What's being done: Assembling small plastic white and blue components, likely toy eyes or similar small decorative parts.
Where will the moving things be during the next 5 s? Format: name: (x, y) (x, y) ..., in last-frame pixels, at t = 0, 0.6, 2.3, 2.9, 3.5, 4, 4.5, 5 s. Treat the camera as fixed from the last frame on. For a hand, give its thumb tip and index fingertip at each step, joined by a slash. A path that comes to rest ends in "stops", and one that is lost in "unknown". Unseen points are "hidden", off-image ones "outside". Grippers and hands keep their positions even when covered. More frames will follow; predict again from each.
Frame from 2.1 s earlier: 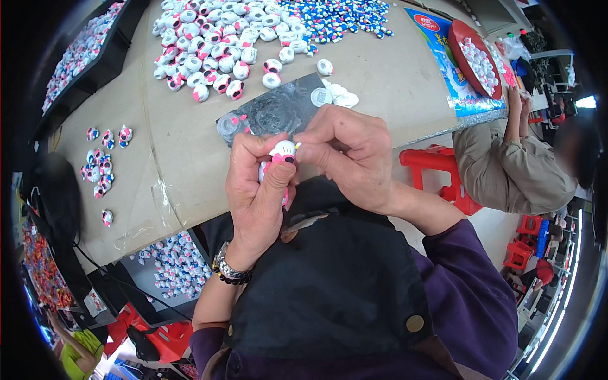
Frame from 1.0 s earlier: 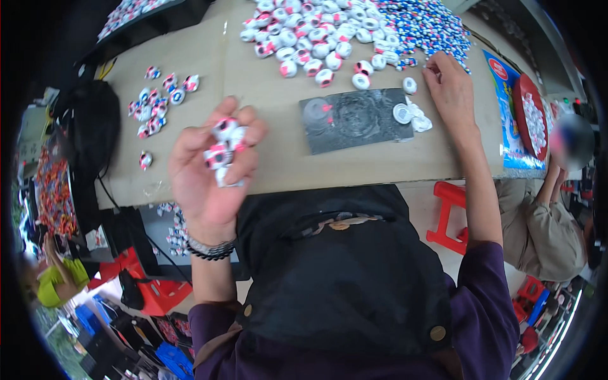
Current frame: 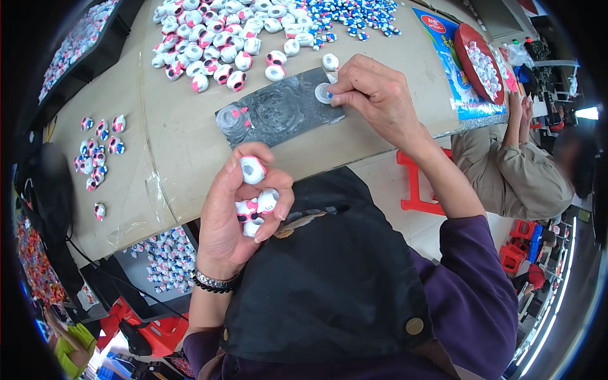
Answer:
white and pink toy head: (252, 170) (288, 124) (169, 145) hidden hidden hidden hidden hidden
small blue toy body: (329, 94) (339, 80) (181, 134) hidden hidden hidden hidden hidden
white and pink toy head: (268, 200) (288, 165) hidden (133, 165) (222, 155) (264, 164) (295, 124) (302, 118)
small blue toy body: hidden hidden hidden hidden (346, 68) (340, 77) (334, 86) (320, 111)
white and pink toy head: (247, 210) (276, 177) hidden hidden (223, 200) (254, 200) (283, 172) hidden
white and pink toy head: (253, 227) (279, 194) hidden (141, 203) (225, 224) (254, 223) (283, 193) (295, 181)
left hand: (231, 157)/(265, 156) (280, 125)/(303, 110) (179, 151)/(170, 138) (126, 162)/(123, 139) (199, 155)/(236, 129) (240, 150)/(272, 144) (280, 117)/(302, 115) (301, 115)/(306, 107)
right hand: (336, 95)/(337, 87) (346, 79)/(344, 77) (345, 52)/(333, 40) (350, 36)/(355, 32) (350, 70)/(341, 54) (344, 88)/(334, 84) (346, 85)/(335, 79) (330, 112)/(327, 104)

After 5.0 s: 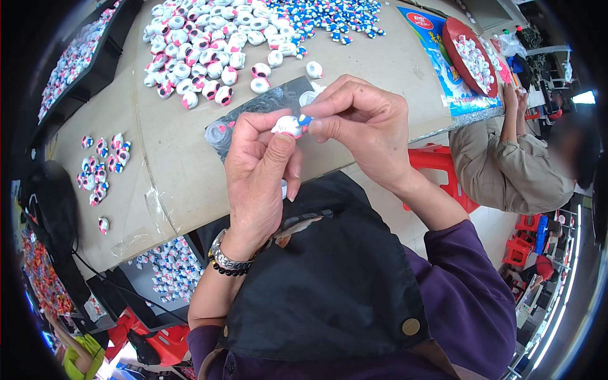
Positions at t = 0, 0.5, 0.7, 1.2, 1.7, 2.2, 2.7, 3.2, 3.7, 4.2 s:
white and pink toy head: (287, 128) (248, 168) (142, 167) (141, 173) (141, 180) stops
small blue toy body: (304, 121) (267, 162) (150, 155) (147, 162) (145, 169) stops
white and pink toy head: hidden hidden hidden (128, 194) (265, 149) (284, 110) (302, 77) (252, 32) (207, 0) (253, 160)
small blue toy body: hidden hidden hidden hidden (300, 50) (353, 39) (359, 54) (360, 62) (320, 81) (318, 86)
white and pink toy head: (283, 190) (215, 202) (191, 207) (142, 217) (174, 177) (223, 130) (281, 87) (227, 60) (182, 42) (234, 224)
left hand: (284, 126)/(290, 118) (248, 169)/(243, 155) (140, 169)/(141, 157) (114, 187)/(119, 157) (279, 149)/(291, 139) (319, 68)/(302, 65) (321, 94)/(297, 64) (326, 4)/outside outside (232, 159)/(262, 128)
right hand: (313, 121)/(309, 113) (283, 158)/(269, 147) (318, 39)/(312, 34) (312, 53)/(315, 47) (305, 52)/(307, 43) (352, 41)/(360, 36) (364, 56)/(362, 46) (361, 70)/(359, 58) (333, 80)/(328, 70) (329, 99)/(325, 97)

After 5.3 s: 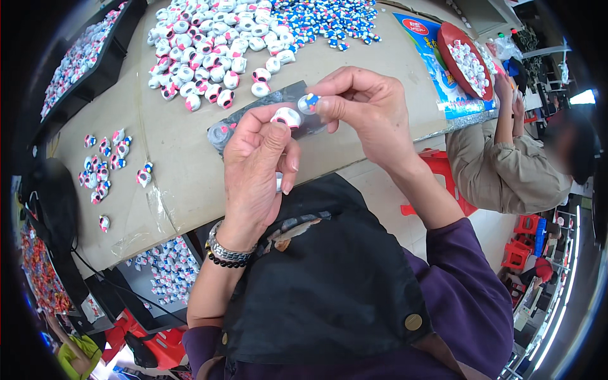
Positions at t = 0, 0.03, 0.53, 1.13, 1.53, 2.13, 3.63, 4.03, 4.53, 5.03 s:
white and pink toy head: (286, 120) (286, 120) (281, 145) (133, 171) (133, 164) (133, 164) (133, 164) (133, 164) hidden hidden
small blue toy body: (311, 102) (310, 103) (293, 142) (139, 163) (140, 163) (140, 163) (140, 163) (140, 163) hidden hidden
white and pink toy head: (278, 181) (278, 181) (235, 195) (185, 212) (157, 223) (254, 161) (289, 139) (229, 151) hidden hidden
small blue toy body: hidden hidden hidden (343, 49) (333, 67) (312, 110) (300, 133) (242, 141) hidden hidden
left hand: (280, 116)/(291, 110) (281, 117)/(291, 111) (287, 147)/(283, 136) (134, 171)/(125, 163) (116, 179)/(133, 165) (248, 164)/(258, 139) (298, 149)/(282, 124) (244, 157)/(211, 127) (120, 143)/(102, 140) (221, 115)/(199, 77)
right hand: (319, 102)/(313, 92) (317, 104)/(311, 94) (297, 141)/(298, 133) (347, 48)/(345, 39) (339, 65)/(332, 58) (318, 106)/(315, 101) (304, 133)/(303, 124) (293, 109)/(284, 87) (339, 44)/(339, 37) (347, 52)/(342, 43)

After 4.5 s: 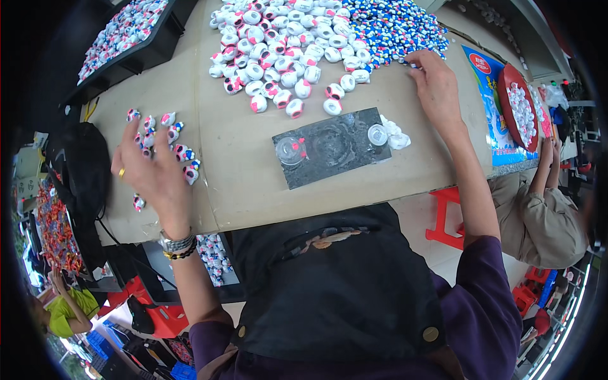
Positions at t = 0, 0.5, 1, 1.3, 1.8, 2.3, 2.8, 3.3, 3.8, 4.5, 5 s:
small blue toy body: (414, 66) (419, 81) (414, 92) (387, 122) (387, 122) (387, 123) (399, 114) (401, 132) (382, 156) (222, 129) (173, 131)
white and pink toy head: hidden hidden hidden hidden (266, 177) (342, 166) (354, 159) (362, 150) (366, 155) (208, 131) hidden
white and pink toy head: hidden hidden hidden hidden (278, 206) (338, 202) (355, 184) (359, 181) hidden hidden hidden
white and pink toy head: hidden hidden hidden hidden (251, 220) (320, 210) (341, 195) (351, 193) (359, 198) (222, 176) (185, 181)
white and pink toy head: hidden hidden hidden hidden (262, 242) (322, 231) (336, 216) (343, 212) (350, 214) (222, 196) (189, 200)
pile of blue toy bodies: (397, 28) (397, 28) (397, 28) (397, 28) (397, 28) (397, 28) (397, 28) (397, 28) (397, 28) (385, 22) (397, 32)
left hand: (167, 129)/(146, 122) (282, 121)/(264, 77) (277, 116)/(264, 99) (254, 110)/(239, 99) (239, 174)/(283, 143) (313, 156)/(355, 150) (336, 143)/(368, 125) (348, 146)/(369, 133) (362, 156)/(367, 141) (206, 144)/(211, 123) (168, 139)/(164, 131)
right hand: (409, 69)/(410, 62) (419, 84)/(416, 73) (418, 94)/(411, 81) (396, 122)/(391, 108) (390, 140)/(386, 134) (397, 125)/(396, 117) (406, 115)/(402, 107) (407, 131)/(401, 127) (384, 161)/(390, 154) (404, 31)/(399, 7) (399, 88)/(392, 65)

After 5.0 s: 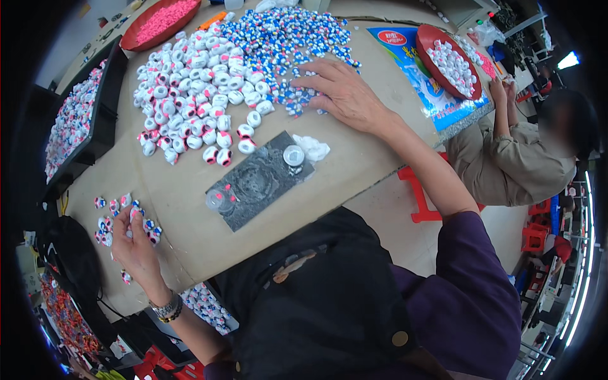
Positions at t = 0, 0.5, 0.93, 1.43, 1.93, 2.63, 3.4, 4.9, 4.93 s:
white and pink toy head: hidden hidden (196, 238) (238, 243) (256, 218) (262, 230) (263, 201) (124, 216) (123, 218)
white and pink toy head: (153, 247) (134, 256) (207, 227) (254, 254) (261, 240) (264, 245) (250, 223) hidden hidden
white and pink toy head: (160, 262) (144, 270) (201, 262) (246, 272) (251, 258) (255, 260) hidden hidden hidden
small blue toy body: hidden (324, 120) (325, 114) (310, 136) (315, 133) (301, 153) (281, 181) hidden hidden
pile of blue toy bodies: (285, 52) (305, 73) stops
left hand: (134, 215)/(129, 209) (110, 240)/(122, 227) (174, 228)/(196, 205) (203, 222)/(248, 229) (231, 214)/(266, 199) (254, 224)/(270, 203) (263, 208)/(262, 184) (134, 213)/(122, 217) (135, 214)/(123, 215)
right hand: (312, 101)/(299, 82) (335, 121)/(326, 113) (332, 111)/(323, 107) (314, 132)/(306, 130) (321, 131)/(313, 126) (309, 150)/(303, 146) (287, 177)/(281, 172) (313, 113)/(299, 110) (314, 110)/(301, 108)

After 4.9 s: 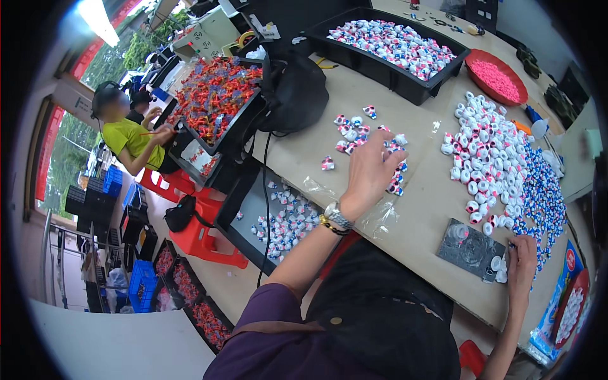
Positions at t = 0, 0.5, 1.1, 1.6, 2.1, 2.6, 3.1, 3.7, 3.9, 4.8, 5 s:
white and pink toy head: hidden (451, 226) (458, 263) (470, 258) (480, 256) (462, 263) (433, 213) hidden hidden hidden hidden
white and pink toy head: hidden (428, 246) (432, 277) (441, 272) (454, 277) hidden hidden (386, 184) (446, 249) (450, 254) (456, 261)
small blue toy body: (511, 246) (516, 261) (495, 263) (502, 259) (497, 267) (477, 270) (440, 218) hidden hidden hidden hidden
small blue toy body: hidden hidden (530, 287) (530, 287) (530, 287) (530, 287) (530, 287) (536, 283) (518, 269) hidden hidden
left hand: (403, 157)/(393, 144) (443, 214)/(458, 226) (461, 253)/(467, 258) (470, 243)/(479, 252) (481, 254)/(486, 249) (461, 270)/(466, 255) (432, 218)/(434, 202) (404, 168)/(406, 154) (445, 247)/(455, 230) (449, 258)/(456, 240) (456, 262)/(462, 248)
right hand: (517, 252)/(517, 243) (518, 263)/(518, 255) (498, 266)/(502, 263) (503, 263)/(506, 259) (504, 269)/(503, 264) (480, 272)/(479, 271) (495, 268)/(500, 261) (534, 287)/(536, 282) (525, 272)/(522, 266) (502, 268)/(504, 262) (500, 271)/(503, 271)

